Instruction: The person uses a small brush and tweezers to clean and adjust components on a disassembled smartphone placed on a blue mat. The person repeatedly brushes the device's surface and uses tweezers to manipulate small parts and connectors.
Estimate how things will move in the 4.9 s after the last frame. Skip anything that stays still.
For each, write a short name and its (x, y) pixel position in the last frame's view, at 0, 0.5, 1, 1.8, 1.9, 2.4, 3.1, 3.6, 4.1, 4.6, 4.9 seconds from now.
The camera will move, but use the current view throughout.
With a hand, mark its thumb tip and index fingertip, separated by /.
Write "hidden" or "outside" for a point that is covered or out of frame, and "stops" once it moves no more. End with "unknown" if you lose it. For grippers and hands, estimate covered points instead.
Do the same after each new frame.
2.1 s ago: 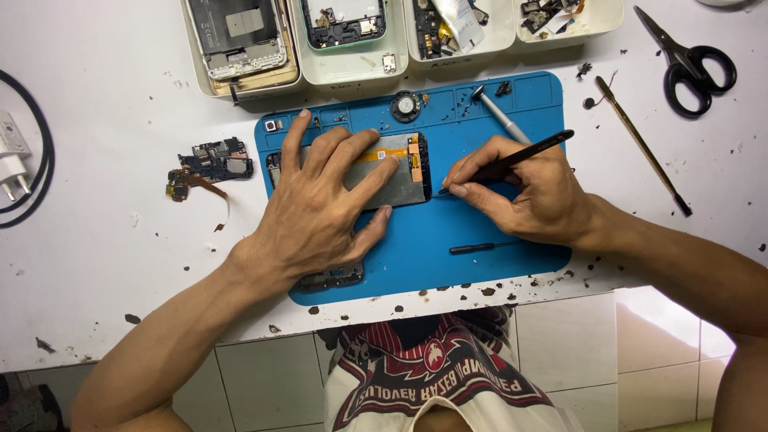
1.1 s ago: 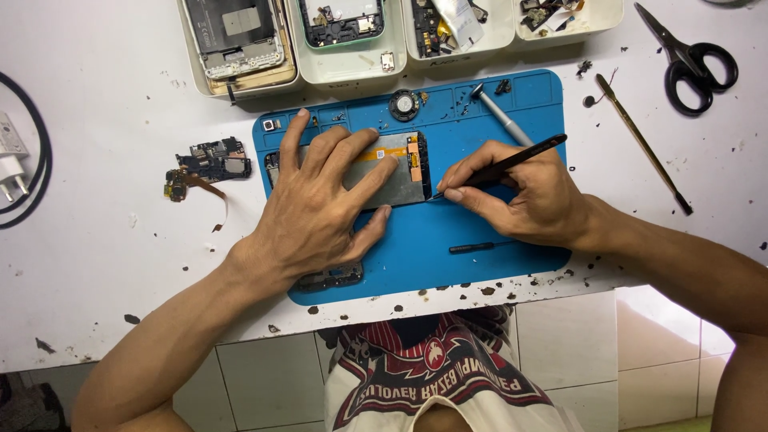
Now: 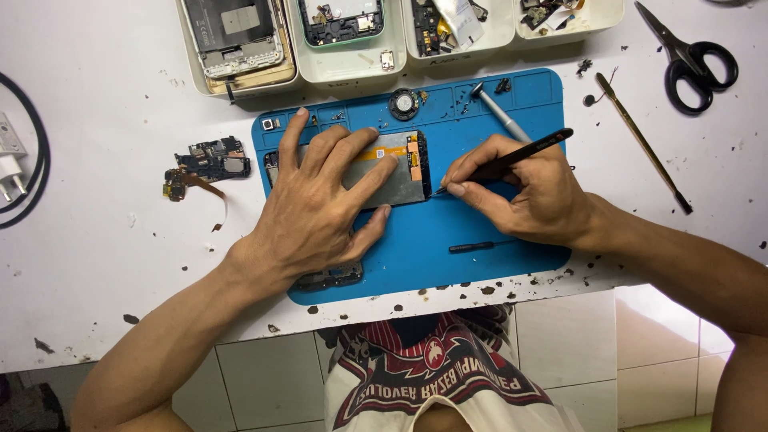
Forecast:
black tweezers: (508, 160) (508, 162) (536, 127) (656, 84) (638, 111) (534, 283) (651, 183) (569, 164) (499, 156) (475, 172) (472, 173)
phone display panel: (366, 170) (366, 171) (368, 175) (445, 198) (443, 197) (444, 208) (440, 228) (414, 237) stops
small black screwdriver: (482, 246) (482, 246) (482, 246) (482, 246) (482, 246) (505, 257) (602, 164) stops
left hand: (392, 210)/(392, 159) (393, 212)/(391, 158) (386, 216)/(384, 149) (416, 225)/(452, 180) (416, 227)/(449, 183) (415, 237)/(455, 203) (454, 265)/(474, 240) (420, 275)/(453, 262) (438, 278)/(451, 264) (442, 271)/(447, 260) (439, 268)/(446, 255)
right hand: (452, 189)/(455, 177) (453, 190)/(455, 177) (482, 166)/(488, 150) (584, 125)/(564, 117) (581, 158)/(546, 165) (519, 269)/(523, 257) (611, 173)/(628, 170) (545, 161)/(490, 164) (456, 167)/(454, 150) (434, 178)/(426, 169) (431, 177)/(424, 169)

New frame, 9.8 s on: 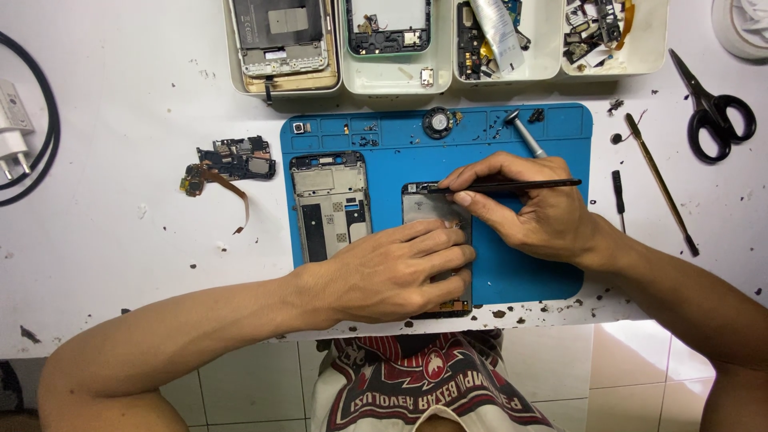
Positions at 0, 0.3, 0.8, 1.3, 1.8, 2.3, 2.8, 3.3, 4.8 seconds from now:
black tweezers: (504, 186) (504, 187) (511, 183) (505, 195) (506, 185) (513, 168) (532, 156) (524, 180) (503, 186)
left hand: (457, 287)/(466, 275) (456, 286)/(468, 274) (458, 286)/(467, 274) (457, 286)/(466, 274) (457, 287)/(466, 275) (457, 287)/(467, 276) (442, 238)/(458, 221) (423, 202)/(430, 190) (391, 224)/(375, 210)
right hand: (459, 190)/(454, 183) (458, 191)/(454, 184) (464, 193)/(460, 181) (460, 193)/(455, 186) (462, 192)/(456, 183) (467, 191)/(460, 178) (483, 179)/(476, 170) (482, 192)/(474, 178) (461, 199)/(461, 182)

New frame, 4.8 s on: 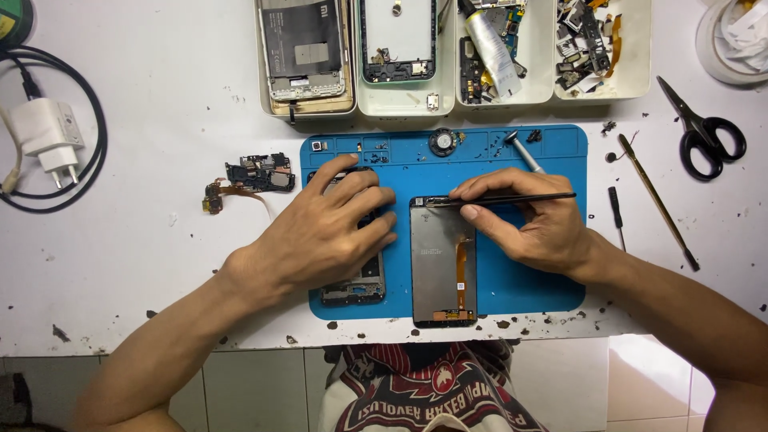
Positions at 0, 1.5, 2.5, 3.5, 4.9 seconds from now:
black tweezers: (502, 199) (501, 192) (498, 205) (498, 215) (493, 220)
left hand: (398, 234)/(384, 221) (412, 258)/(412, 230) (410, 261)/(409, 232) stops
right hand: (463, 212)/(463, 196) (465, 204)/(465, 192) (458, 218)/(457, 204) (455, 223)/(453, 212) (452, 228)/(448, 216)

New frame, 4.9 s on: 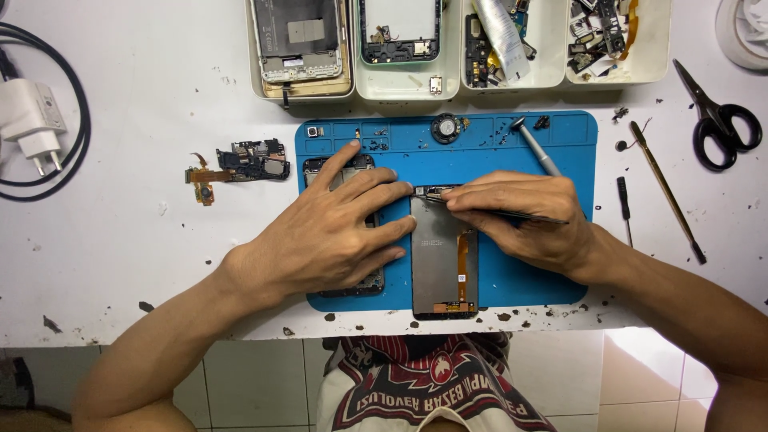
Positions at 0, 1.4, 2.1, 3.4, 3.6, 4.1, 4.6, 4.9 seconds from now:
black tweezers: (498, 211) (495, 223) (496, 216) (497, 217) (497, 217) (516, 177) (503, 155) (503, 160)
right hand: (454, 219)/(451, 207) (449, 221)/(443, 211) (447, 219)/(445, 207) (447, 219)/(443, 207) (447, 218)/(444, 207) (476, 184)/(468, 173) (463, 168)/(450, 169) (460, 172)/(448, 169)

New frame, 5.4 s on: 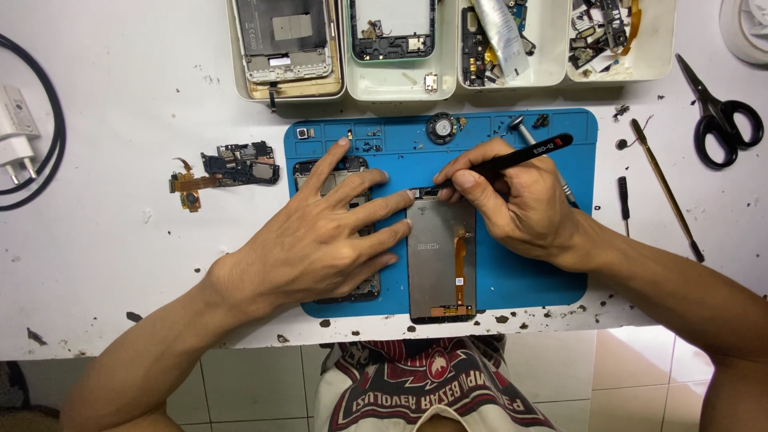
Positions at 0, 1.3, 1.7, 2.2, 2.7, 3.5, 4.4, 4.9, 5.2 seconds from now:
black tweezers: (504, 162) (500, 163) (501, 160) (501, 161) (503, 162) (499, 184) (498, 190) (497, 194) (499, 187)
right hand: (458, 175)/(446, 172) (455, 177)/(442, 177) (456, 176)/(444, 178) (457, 176)/(445, 179) (456, 177)/(445, 175) (448, 199)/(446, 189) (447, 206)/(442, 196) (447, 210)/(441, 200) (447, 202)/(444, 195)

